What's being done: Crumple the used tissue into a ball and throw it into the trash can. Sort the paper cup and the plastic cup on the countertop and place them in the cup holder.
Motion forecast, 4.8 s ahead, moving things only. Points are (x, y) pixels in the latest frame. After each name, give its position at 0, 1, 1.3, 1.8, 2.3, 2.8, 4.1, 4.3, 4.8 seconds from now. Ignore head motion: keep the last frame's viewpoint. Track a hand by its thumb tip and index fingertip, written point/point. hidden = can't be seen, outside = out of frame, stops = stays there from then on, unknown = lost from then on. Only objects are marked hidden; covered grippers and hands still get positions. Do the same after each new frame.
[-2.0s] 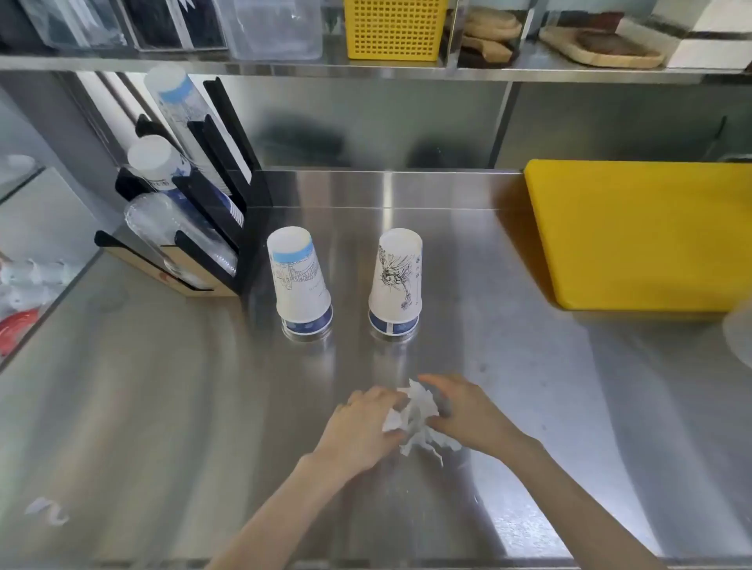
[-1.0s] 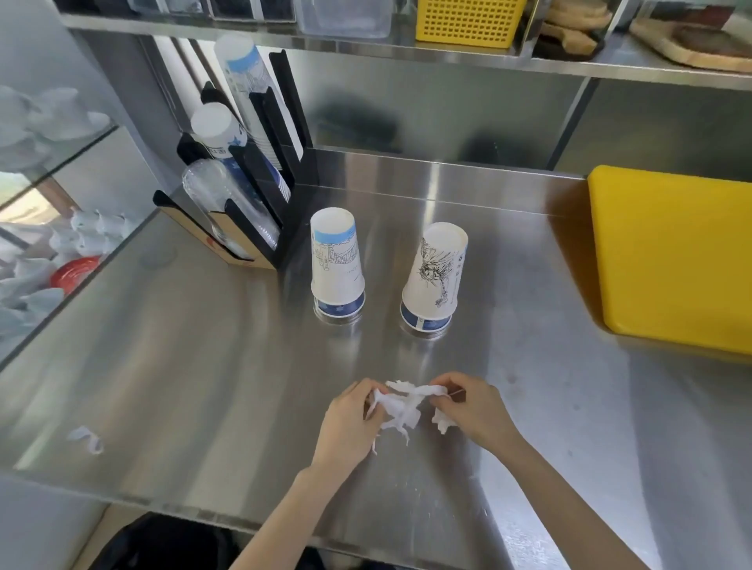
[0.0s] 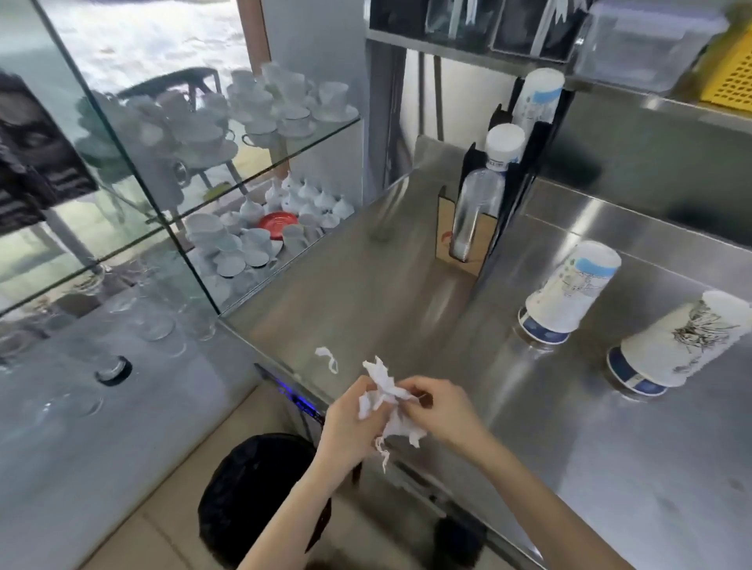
large white tissue: (388, 405) (228, 396) (219, 406) (179, 458) (205, 486) (237, 504) (187, 504) (187, 504) hidden
small white tissue scrap: (327, 357) (326, 358) (320, 365) (234, 411) (231, 462) (254, 484) hidden hidden hidden
left hand: (390, 403)/(396, 391) (231, 387)/(237, 393) (219, 399)/(227, 404) (179, 452)/(180, 461) (199, 485)/(196, 491) (231, 506)/(231, 509) (160, 446)/(124, 418) (144, 408)/(102, 372) (208, 305)/(175, 250)
right hand: (400, 397)/(387, 392) (329, 367)/(322, 357) (320, 360)/(321, 364) (244, 411)/(241, 415) (238, 455)/(234, 459) (257, 477)/(256, 479) (177, 441)/(173, 393) (168, 404)/(167, 348) (249, 307)/(257, 242)

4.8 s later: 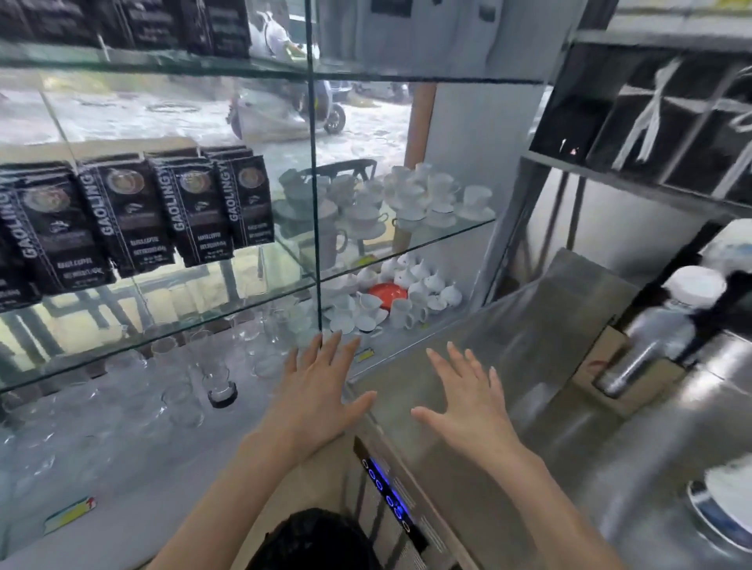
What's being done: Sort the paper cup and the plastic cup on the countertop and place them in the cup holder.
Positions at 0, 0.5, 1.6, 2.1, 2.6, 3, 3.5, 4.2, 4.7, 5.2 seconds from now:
white paper cup with light blue band: (734, 496) (734, 496) (714, 491) outside outside outside outside outside stops
left hand: (379, 385)/(360, 324) (634, 399)/(593, 324) outside outside outside outside outside outside outside outside
right hand: (409, 396)/(429, 334) (653, 416)/(687, 356) outside outside outside outside outside outside outside outside

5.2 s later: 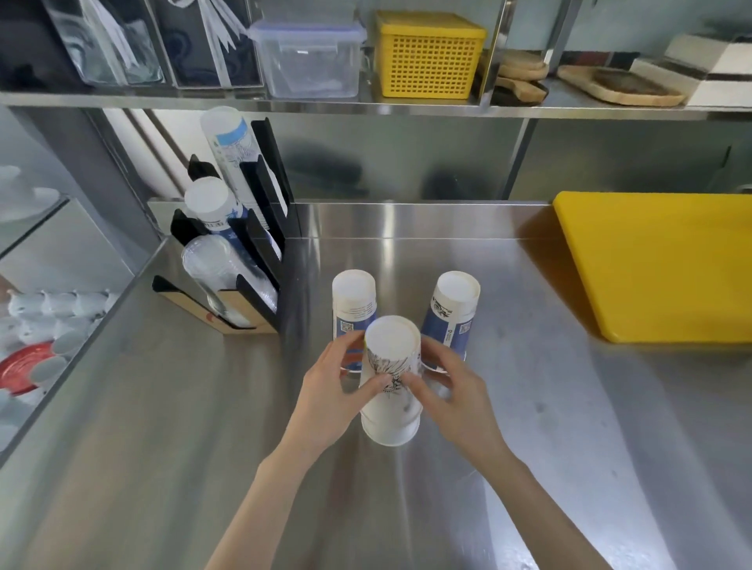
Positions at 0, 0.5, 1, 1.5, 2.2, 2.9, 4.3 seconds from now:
white paper cup with black drawing: (391, 367) (343, 405) stops
navy and white paper cup: (354, 310) (354, 310) (354, 310) (340, 274) (345, 275) (336, 248) (425, 333)
left hand: (390, 376)/(374, 330) (340, 417)/(322, 375) (322, 330)/(318, 310) (347, 298)/(334, 267) (356, 285)/(333, 248) (338, 244)/(312, 210) (429, 334)/(409, 286)
right hand: (400, 377)/(409, 339) (358, 415)/(354, 374) (378, 318)/(382, 294) (363, 286)/(368, 264) (362, 272)/(371, 243) (349, 338)/(373, 296) (436, 345)/(448, 299)

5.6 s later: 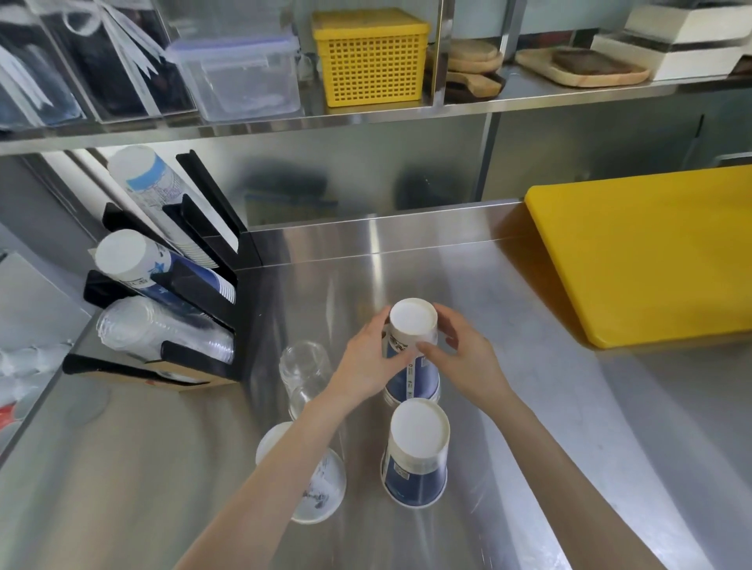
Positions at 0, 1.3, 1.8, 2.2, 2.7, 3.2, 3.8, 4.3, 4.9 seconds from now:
navy and white paper cup: (411, 349) (425, 345) (417, 455) (416, 457) (407, 448) stops
clear plastic cup: hidden hidden (401, 362) (401, 362) (403, 352) (386, 322) (258, 343) (273, 377) (273, 380)
left hand: (422, 347)/(400, 304) (446, 343)/(400, 265) (432, 455)/(409, 396) (409, 459)/(408, 392) (398, 369)/(382, 323) (389, 327)/(378, 287) (272, 347)/(249, 294) (283, 385)/(270, 348) (284, 389)/(270, 357)
right hand: (415, 341)/(425, 303) (418, 404)/(450, 340) (420, 496)/(435, 440) (462, 469)/(450, 414) (423, 353)/(432, 317) (400, 320)/(402, 285) (280, 336)/(286, 282) (290, 372)/(297, 332) (291, 382)/(297, 345)

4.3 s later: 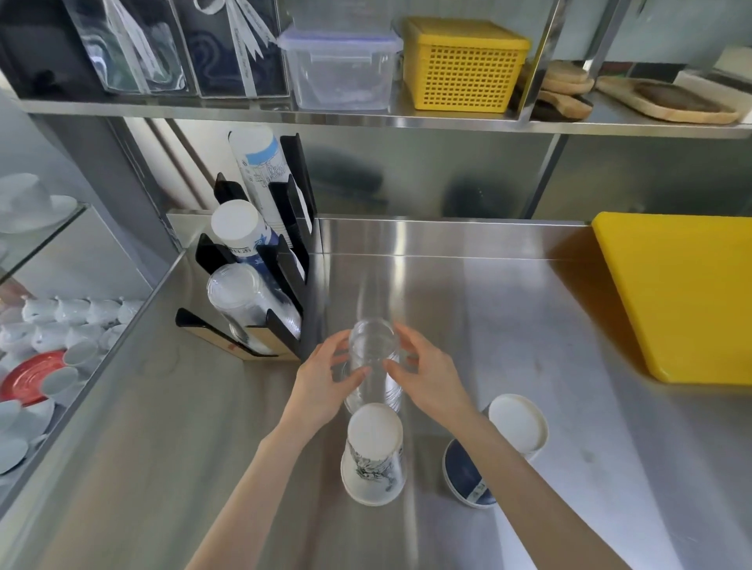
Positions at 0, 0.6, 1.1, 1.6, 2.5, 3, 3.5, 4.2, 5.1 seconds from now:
clear plastic cup: (374, 388) (374, 388) (374, 388) (357, 366) (286, 293) (207, 270) (226, 295) (226, 301) hidden
clear plastic cup: (374, 358) (366, 364) (363, 360) (365, 349) (298, 264) (221, 245) (233, 283) (235, 291) (239, 294)
left hand: (369, 368)/(357, 331) (363, 373)/(350, 340) (356, 396)/(323, 353) (359, 389)/(342, 350) (277, 315)/(261, 264) (194, 288)/(195, 256) (215, 309)/(217, 284) (222, 297)/(210, 256) (327, 415)/(296, 351)
right hand: (381, 356)/(386, 319) (372, 367)/(378, 333) (352, 376)/(378, 323) (354, 361)/(369, 315) (271, 292)/(292, 197) (187, 261)/(203, 181) (211, 303)/(222, 234) (246, 298)/(242, 260) (349, 417)/(366, 342)

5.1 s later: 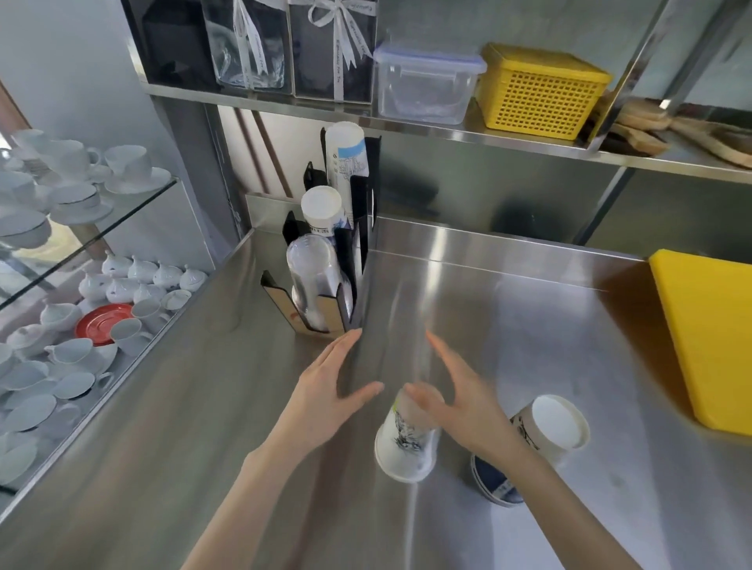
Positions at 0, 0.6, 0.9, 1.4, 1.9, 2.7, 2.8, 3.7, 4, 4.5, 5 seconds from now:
white paper cup with black drawing: (409, 435) (411, 428) (413, 428) (424, 403) (427, 306) (373, 139) (367, 120) (345, 131) (344, 135) (348, 123) (348, 123)
left hand: (382, 379)/(362, 320) (405, 464)/(388, 407) (406, 460)/(394, 419) (420, 438)/(405, 390) (408, 341)/(394, 294) (359, 195)/(341, 136) (357, 181)/(336, 124) (340, 166)/(330, 144) (341, 154)/(329, 118) (347, 142)/(333, 96) (422, 171)/(402, 108)
right hand: (404, 382)/(424, 322) (406, 453)/(428, 390) (406, 447)/(426, 394) (417, 422)/(440, 369) (419, 329)/(446, 268) (365, 155)/(390, 84) (359, 137)/(385, 67) (343, 150)/(355, 108) (347, 151)/(357, 106) (370, 149)/(370, 99) (449, 183)/(457, 116)

